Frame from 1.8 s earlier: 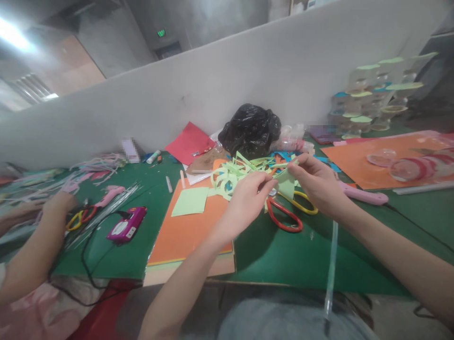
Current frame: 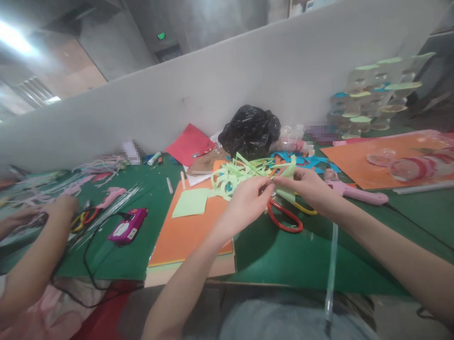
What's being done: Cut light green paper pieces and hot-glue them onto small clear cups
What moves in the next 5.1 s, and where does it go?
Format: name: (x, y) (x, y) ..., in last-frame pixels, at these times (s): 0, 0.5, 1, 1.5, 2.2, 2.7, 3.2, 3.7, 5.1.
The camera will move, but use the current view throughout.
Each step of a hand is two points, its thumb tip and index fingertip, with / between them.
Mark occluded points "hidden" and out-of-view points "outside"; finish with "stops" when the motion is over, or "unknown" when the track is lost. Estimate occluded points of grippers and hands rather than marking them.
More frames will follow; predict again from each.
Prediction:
light green paper piece: (287, 179) (277, 164) (281, 167) (281, 167) (280, 174) (281, 173) (264, 161) (267, 169) (242, 157)
left hand: (273, 185)/(267, 198) (265, 171)/(268, 177) (269, 176)/(267, 186) (272, 176)/(268, 180) (271, 177)/(269, 184) (270, 177)/(271, 182) (255, 164)/(254, 170) (265, 173)/(256, 183) (237, 164)/(238, 167)
right hand: (271, 178)/(276, 184) (268, 183)/(263, 175) (270, 180)/(267, 175) (269, 182)/(266, 179) (266, 187)/(265, 185) (265, 189)/(268, 187) (273, 172)/(277, 181) (282, 163)/(284, 172) (276, 207)/(292, 204)

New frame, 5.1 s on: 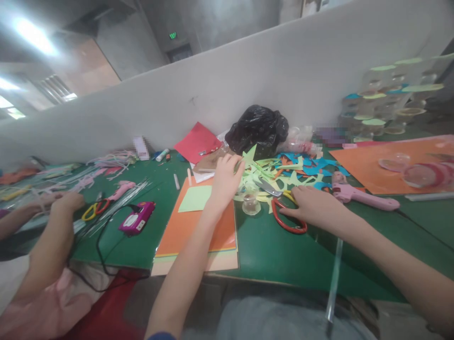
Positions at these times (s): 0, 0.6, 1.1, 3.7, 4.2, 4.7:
light green paper piece: (249, 156) (234, 152) (238, 155) (246, 153) (230, 148) (235, 153)
large red and yellow scissors: (284, 203) (288, 180) hidden hidden (285, 187) hidden
left hand: (243, 162)/(244, 165) (235, 163)/(235, 163) (242, 162)/(242, 161) (253, 163)/(249, 164) (237, 156)/(237, 158) (242, 159)/(238, 164)
right hand: (281, 207)/(297, 205) (282, 180)/(293, 187) unknown

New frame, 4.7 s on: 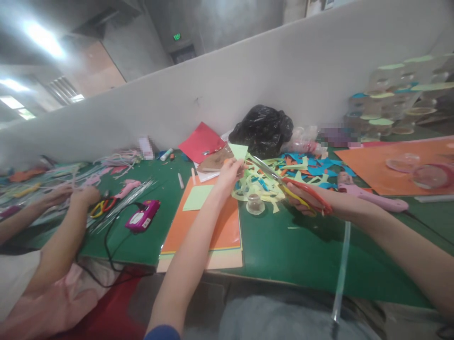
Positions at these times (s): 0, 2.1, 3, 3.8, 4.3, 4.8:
light green paper piece: (239, 152) (255, 148) (260, 152) (262, 153) (262, 154) (266, 158)
left hand: (246, 159)/(242, 164) (259, 159)/(253, 164) (264, 162)/(259, 167) (264, 161)/(261, 170) stops

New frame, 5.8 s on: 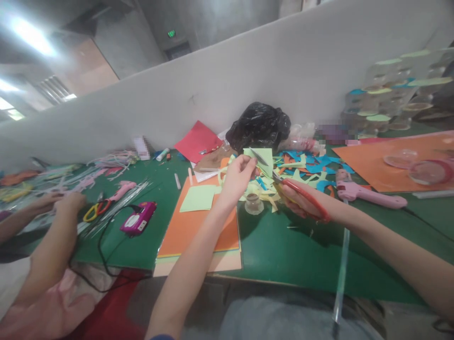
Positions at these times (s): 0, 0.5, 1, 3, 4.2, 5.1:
light green paper piece: (262, 159) (266, 161) (271, 164) (277, 162) (227, 170) (230, 172)
large red and yellow scissors: (291, 189) (291, 190) (292, 190) (310, 179) (303, 189) (303, 189)
pink hot glue gun: (360, 193) (360, 193) (360, 193) (360, 193) (360, 193) (317, 183)
left hand: (257, 158)/(254, 168) (261, 159)/(259, 170) (265, 163)/(262, 173) (270, 159)/(273, 161) (222, 169)/(224, 169) (226, 172)/(228, 170)
right hand: (277, 187)/(285, 197) (278, 188)/(284, 197) (275, 187)/(288, 197) (301, 174)/(314, 184) unknown

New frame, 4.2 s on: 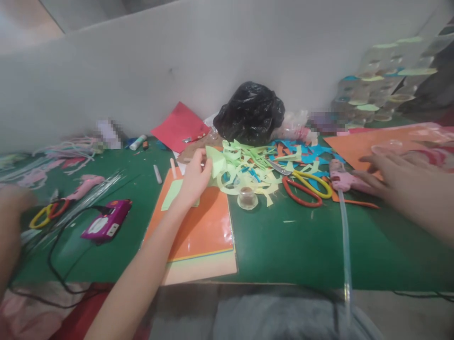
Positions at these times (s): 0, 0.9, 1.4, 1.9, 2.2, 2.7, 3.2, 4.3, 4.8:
pink hot glue gun: (350, 181) (317, 174) (295, 169) (286, 176) (284, 175) (283, 175) (285, 176) (299, 173) (303, 176)

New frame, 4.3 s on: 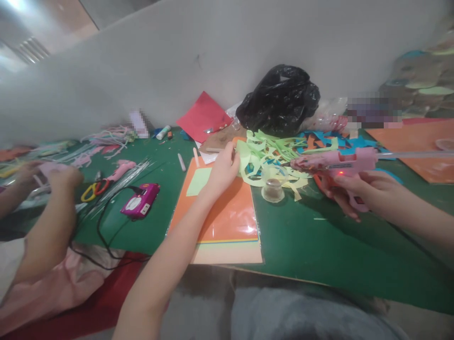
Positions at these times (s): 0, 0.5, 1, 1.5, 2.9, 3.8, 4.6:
pink hot glue gun: (340, 164) (346, 168) (347, 168) (346, 167) (357, 188) (385, 184) (318, 163)
right hand: (329, 176)/(328, 197) (334, 179)/(341, 206) (334, 178)/(339, 201) (334, 179)/(342, 204) (343, 200)/(360, 235) (362, 200)/(373, 234) (307, 180)/(338, 209)

